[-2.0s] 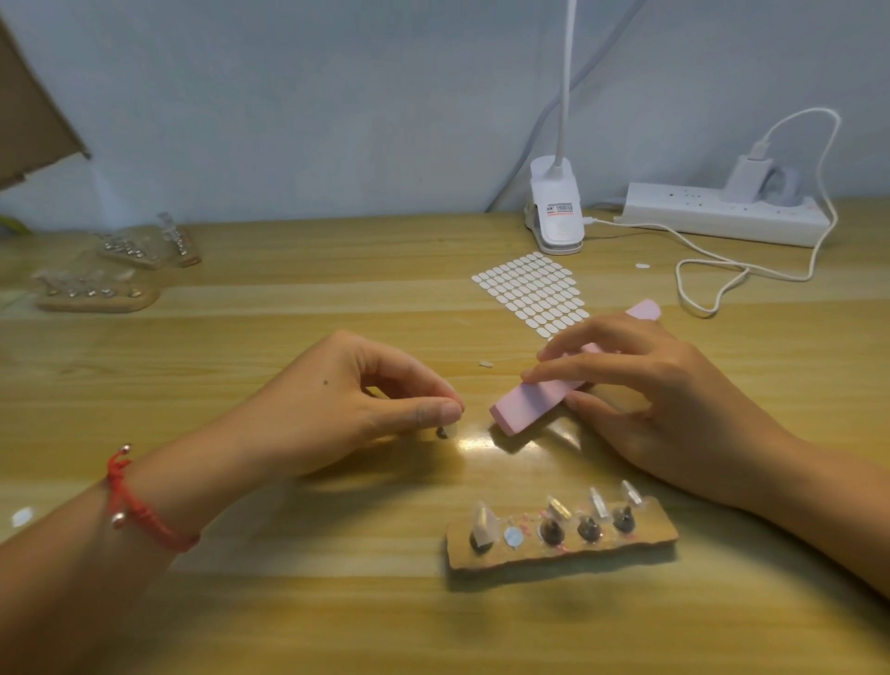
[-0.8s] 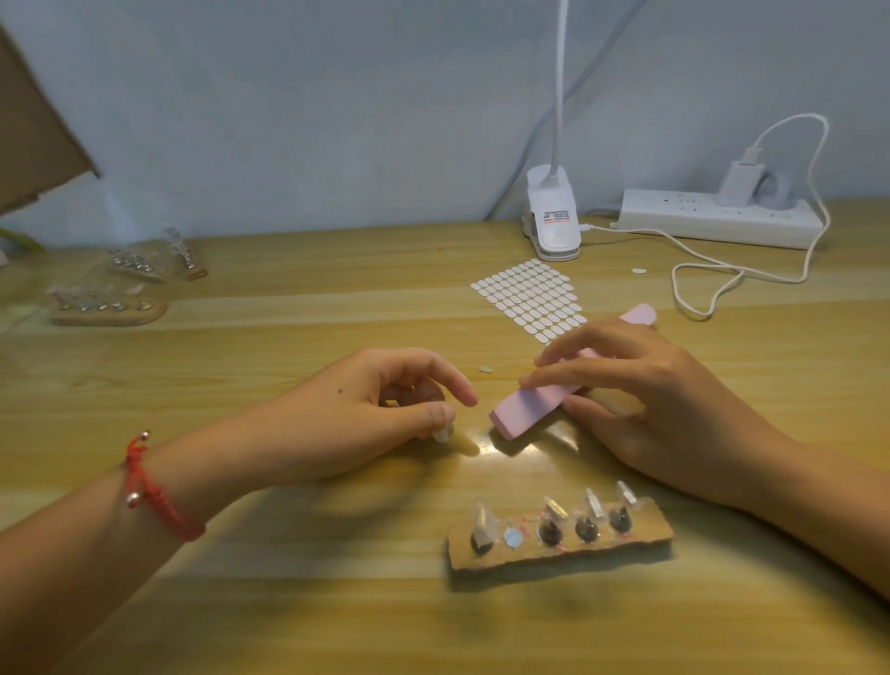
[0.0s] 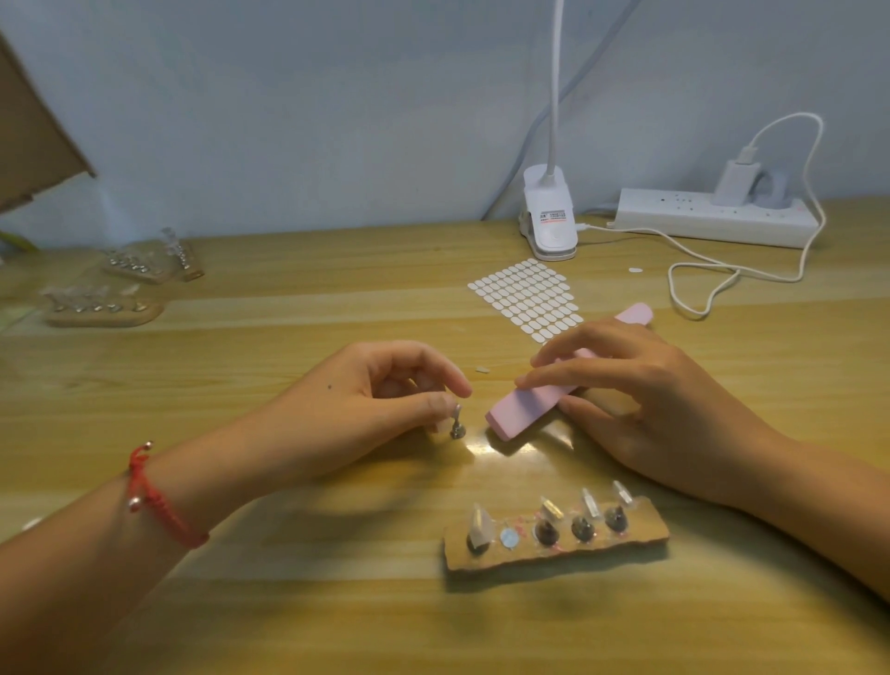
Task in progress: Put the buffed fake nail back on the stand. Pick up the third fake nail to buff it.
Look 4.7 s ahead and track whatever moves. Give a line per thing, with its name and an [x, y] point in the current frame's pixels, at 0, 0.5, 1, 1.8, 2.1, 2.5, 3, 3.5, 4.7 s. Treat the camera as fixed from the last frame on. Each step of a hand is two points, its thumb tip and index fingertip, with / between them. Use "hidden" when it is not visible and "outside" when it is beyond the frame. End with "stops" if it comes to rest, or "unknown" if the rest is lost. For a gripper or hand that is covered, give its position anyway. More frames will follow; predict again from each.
pink nail buffer: [559, 385] [559, 385] [559, 385] [559, 388] [568, 383] [562, 367] [580, 324] [695, 264] [653, 234]
translucent fake nail: [456, 411] [455, 415] [455, 414] [450, 375] [441, 337] [422, 343] [418, 350] hidden hidden
left hand: [473, 406]/[481, 396] [461, 406]/[472, 387] [462, 400]/[475, 389] [454, 355]/[466, 342] [437, 322]/[452, 313] [414, 330]/[426, 325] [415, 335]/[426, 324] [467, 415]/[411, 467] [400, 573]/[403, 570]
right hand: [562, 407]/[522, 386] [561, 405]/[521, 387] [560, 407]/[520, 389] [560, 408]/[522, 395] [560, 405]/[523, 391] [563, 382]/[528, 341] [596, 337]/[552, 282] [685, 272]/[721, 185] [614, 301]/[654, 205]

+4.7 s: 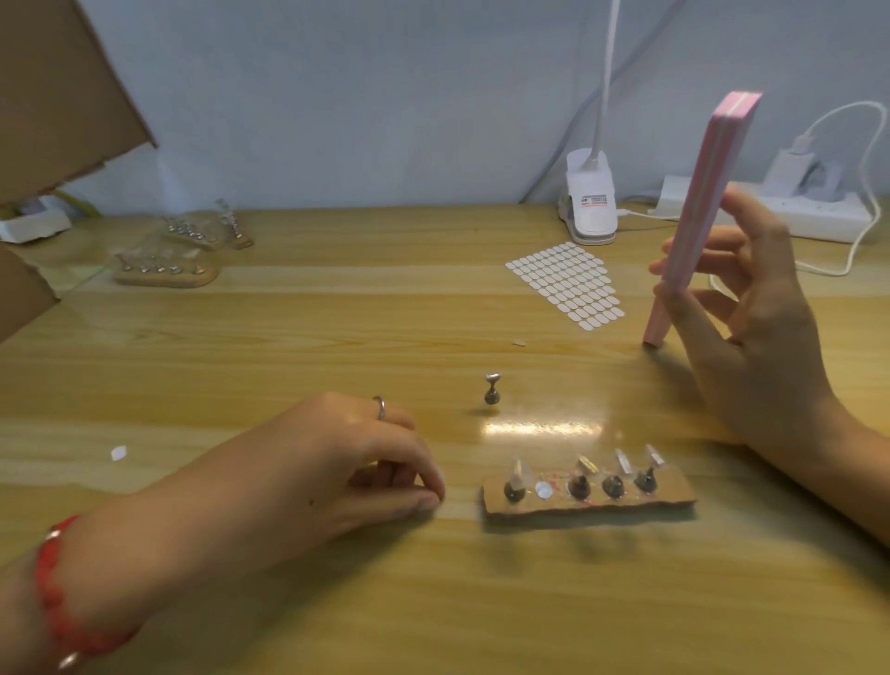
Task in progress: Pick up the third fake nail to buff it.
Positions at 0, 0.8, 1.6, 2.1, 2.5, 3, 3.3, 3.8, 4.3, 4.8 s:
pink nail buffer: [701, 216] [685, 223] [686, 220] [688, 221] [684, 220] [682, 222] [669, 228] [560, 308] [552, 319] [538, 327]
translucent fake nail: hidden hidden hidden hidden hidden hidden [495, 375] [470, 311] hidden hidden
left hand: [446, 508]/[446, 508] [491, 317]/[457, 293] [474, 320]/[466, 289] [504, 381]/[504, 360] [504, 391]/[504, 368] [507, 385]/[507, 367] [506, 391]/[509, 367] [481, 326]/[425, 292] [488, 308]/[406, 293] [497, 326]/[419, 307]
right hand: [656, 280]/[704, 187] [654, 287]/[692, 198] [644, 290]/[682, 205] [643, 293]/[681, 207] [644, 296]/[678, 206] [642, 299]/[673, 210] [635, 301]/[662, 212] [583, 338]/[535, 279] [558, 360]/[513, 303] [550, 364]/[506, 304]

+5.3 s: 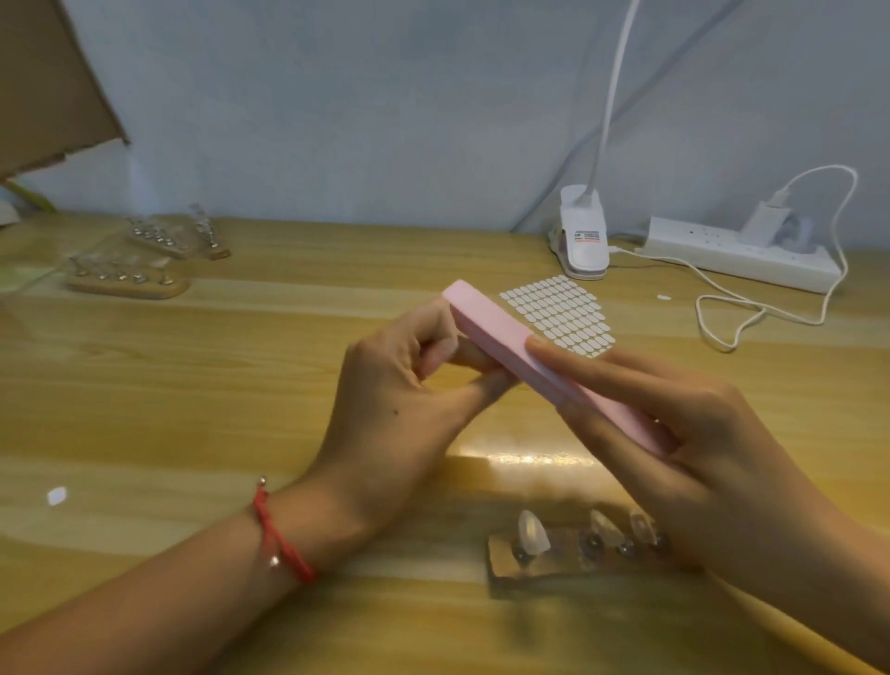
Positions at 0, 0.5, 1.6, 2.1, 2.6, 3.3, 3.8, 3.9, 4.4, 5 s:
pink nail buffer: [556, 373] [564, 365] [617, 358] [620, 364] [619, 371] [615, 371] [614, 372] [615, 373] [613, 376] [560, 393]
translucent fake nail: hidden hidden [541, 379] [552, 364] [564, 480] [568, 530] [542, 522] stops
small metal nail holder: hidden hidden hidden hidden hidden [560, 547] [533, 545] stops
yellowish fake nail on metal holder: [599, 536] [599, 536] [599, 536] [599, 536] [599, 536] [599, 536] [599, 536] [599, 536] [607, 569] [511, 394]
left hand: [506, 363]/[426, 363] [498, 348]/[423, 366] [555, 383]/[471, 408] [575, 400]/[487, 374] [616, 521]/[526, 446] [597, 561]/[564, 490] [590, 583]/[585, 502] [608, 576]/[586, 500] [621, 544]/[604, 543] [502, 396]/[521, 381]
right hand: [565, 413]/[519, 347] [567, 410]/[526, 343] [615, 355]/[592, 306] [619, 359]/[595, 303] [614, 366]/[590, 309] [607, 366]/[589, 311] [611, 369]/[586, 314] [610, 371]/[586, 313] [614, 374]/[584, 315] [592, 421]/[548, 371]

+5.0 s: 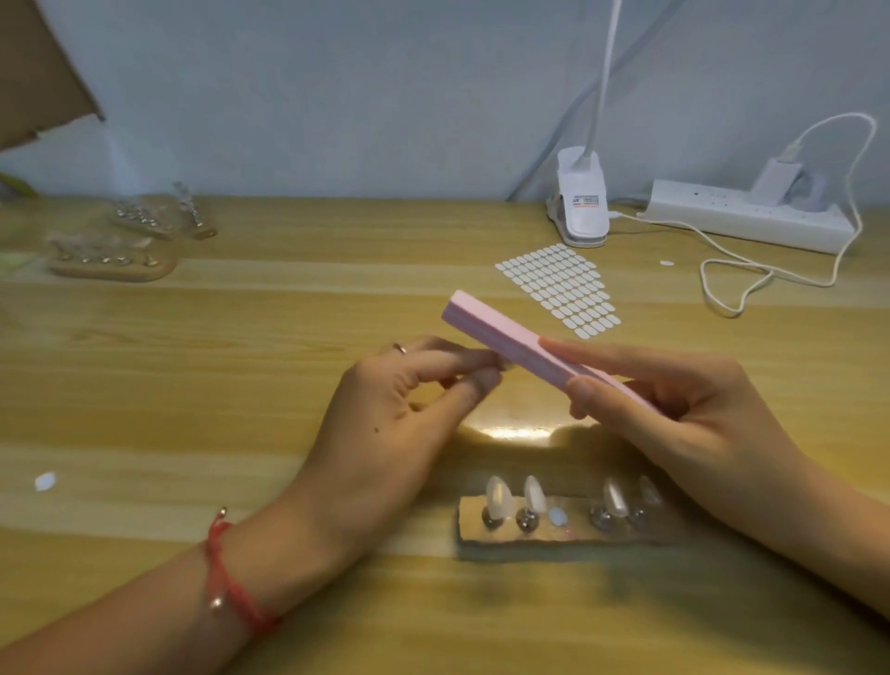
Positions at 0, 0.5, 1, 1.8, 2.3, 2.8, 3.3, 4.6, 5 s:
pink nail buffer: [553, 362] [551, 354] [544, 367] [546, 358] [636, 245] [590, 243] [525, 281] [542, 205] [483, 315]
yellowish fake nail on metal holder: [502, 365] [504, 359] hidden hidden [514, 345] [492, 356] hidden hidden hidden
left hand: [494, 368]/[514, 352] [502, 355]/[518, 346] [497, 358]/[515, 344] [487, 333]/[498, 316] [531, 368]/[531, 354] [505, 378]/[519, 388] [474, 385]/[495, 379] [451, 379]/[480, 368] [456, 387]/[463, 384]
right hand: [587, 390]/[541, 339] [564, 394]/[535, 334] [550, 405]/[522, 344] [564, 387]/[531, 331] [657, 279]/[631, 226] [503, 233]/[561, 260] [466, 234]/[521, 276] [462, 177]/[503, 223] [430, 249]/[477, 292]

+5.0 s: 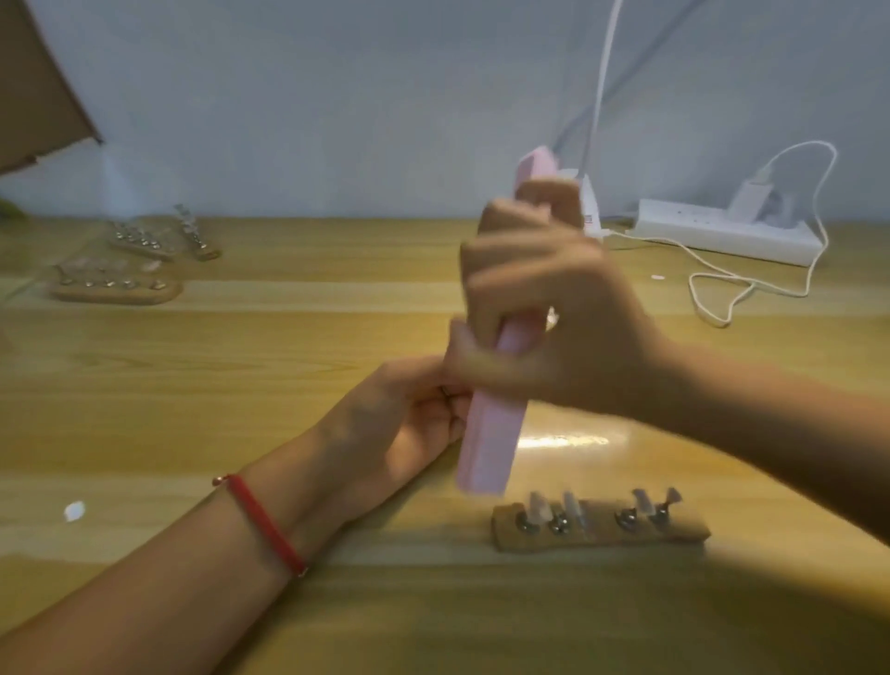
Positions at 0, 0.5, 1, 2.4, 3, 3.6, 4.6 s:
pink nail buffer: [515, 334] [533, 302] [610, 279] [597, 242] [552, 334] [557, 320] [549, 331]
left hand: [496, 402]/[506, 399] [491, 393]/[508, 386] [526, 359]/[545, 356] [524, 393]/[541, 385] [544, 400]/[549, 374] [533, 370]/[546, 354] [514, 362]/[539, 345]
right hand: [463, 274]/[509, 313] [483, 267]/[527, 306] [592, 216]/[613, 248] [533, 216]/[576, 243] [503, 290]/[544, 317] [507, 284]/[551, 316] [497, 301]/[502, 239]

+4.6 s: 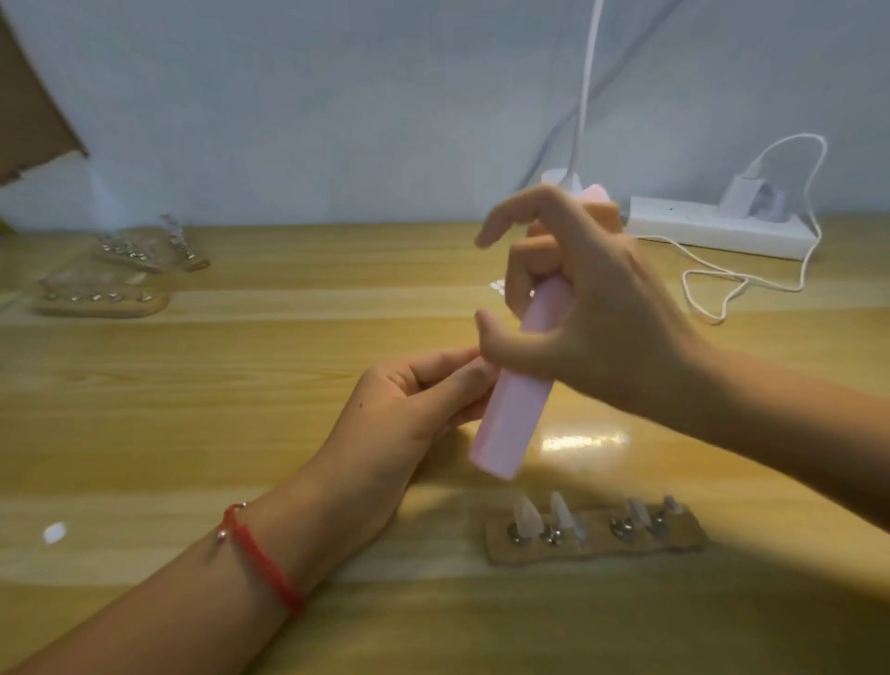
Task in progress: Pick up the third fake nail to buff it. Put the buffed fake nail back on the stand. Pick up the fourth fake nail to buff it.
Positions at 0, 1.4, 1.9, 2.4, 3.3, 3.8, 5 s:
pink nail buffer: [537, 334] [632, 371] [632, 371] [632, 371] [753, 425] [729, 496] [646, 353]
yellowish fake nail on metal holder: hidden [541, 373] [607, 480] [586, 513] stops
clear fake nail on metal holder: [630, 519] [630, 519] [630, 519] [630, 519] [630, 519] [639, 524] [484, 354]
left hand: [499, 367]/[526, 349] [512, 364]/[493, 345] [482, 371]/[484, 347] [492, 371]/[485, 346] [482, 368]/[485, 345] [480, 374]/[481, 352] [500, 363]/[510, 341]
right hand: [482, 305]/[485, 242] [562, 380]/[539, 315] [619, 491]/[586, 407] [608, 484]/[564, 417] [680, 459]/[648, 393] [642, 554]/[604, 440] [589, 353]/[565, 318]

